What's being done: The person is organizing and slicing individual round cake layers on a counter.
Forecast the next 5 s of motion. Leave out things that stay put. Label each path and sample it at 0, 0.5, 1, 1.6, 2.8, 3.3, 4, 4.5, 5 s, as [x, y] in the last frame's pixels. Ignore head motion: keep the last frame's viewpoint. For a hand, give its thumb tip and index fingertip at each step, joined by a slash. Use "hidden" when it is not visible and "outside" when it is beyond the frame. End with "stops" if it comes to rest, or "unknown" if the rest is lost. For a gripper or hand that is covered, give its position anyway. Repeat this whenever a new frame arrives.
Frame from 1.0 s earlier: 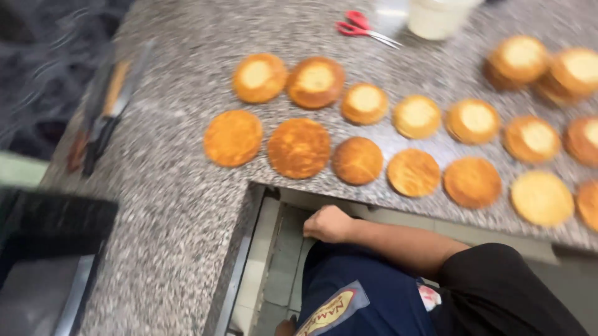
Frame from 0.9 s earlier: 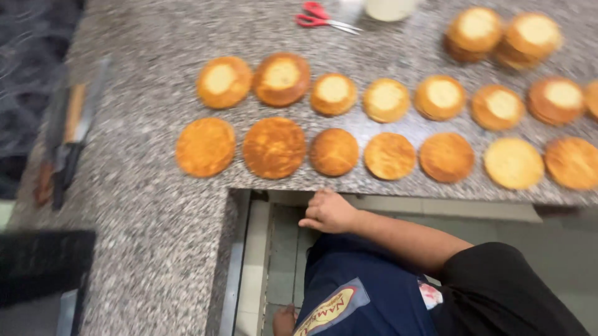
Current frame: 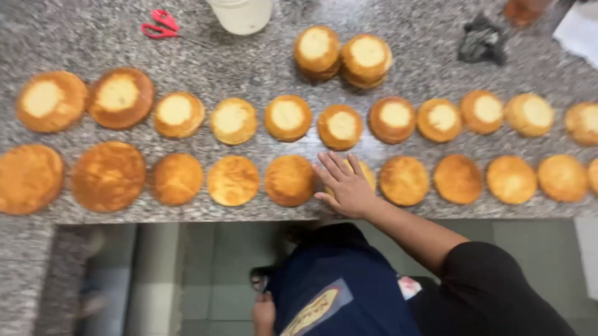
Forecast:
left hand: [266, 292]/[263, 297] [321, 322]/[322, 324] [367, 327]/[358, 324] outside [539, 276]/[515, 271] [469, 211]/[447, 209] [394, 236]/[384, 238] [410, 239]/[405, 245] [408, 252]/[403, 254]
right hand: [319, 207]/[317, 175] [413, 215]/[408, 194] [442, 283]/[425, 270] outside [594, 247]/[584, 279] [531, 183]/[519, 208] [491, 223]/[483, 224] [496, 231]/[487, 224] [514, 221]/[508, 211]

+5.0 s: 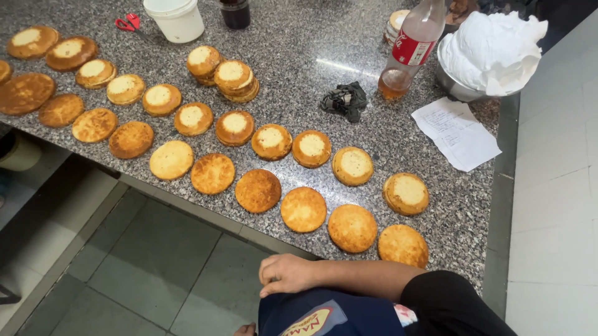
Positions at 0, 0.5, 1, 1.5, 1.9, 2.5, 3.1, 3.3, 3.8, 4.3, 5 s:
left hand: [258, 311]/[257, 313] [258, 310]/[259, 314] [225, 292]/[233, 289] [202, 307]/[235, 277] [168, 308]/[224, 295] [211, 315]/[199, 274] [232, 305]/[202, 262] [170, 314]/[164, 260] [135, 300]/[184, 274] outside/[161, 300] [171, 306]/[142, 283]
right hand: [262, 297]/[272, 288] [258, 298]/[260, 289] [249, 298]/[259, 294] [232, 312]/[223, 313] [247, 316]/[240, 323] [195, 286]/[169, 302] [214, 287]/[180, 255] [195, 321]/[174, 268] [195, 326]/[146, 287] outside [160, 279]/[142, 294]

